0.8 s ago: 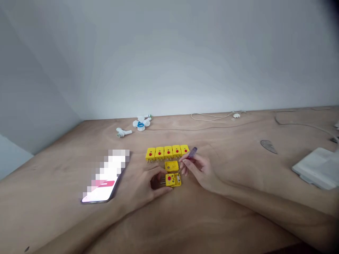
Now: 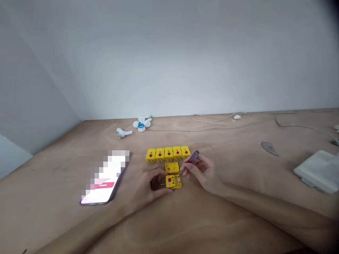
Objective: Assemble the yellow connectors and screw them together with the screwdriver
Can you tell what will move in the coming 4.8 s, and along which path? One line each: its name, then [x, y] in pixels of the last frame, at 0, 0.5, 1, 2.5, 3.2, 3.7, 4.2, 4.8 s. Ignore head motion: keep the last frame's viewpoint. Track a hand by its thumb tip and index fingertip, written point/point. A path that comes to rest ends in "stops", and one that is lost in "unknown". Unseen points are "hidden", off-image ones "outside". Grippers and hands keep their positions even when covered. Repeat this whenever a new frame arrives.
left hand: [171, 189]/[165, 185] [172, 190]/[167, 184] [175, 189]/[167, 184] [173, 182]/[171, 177] stops

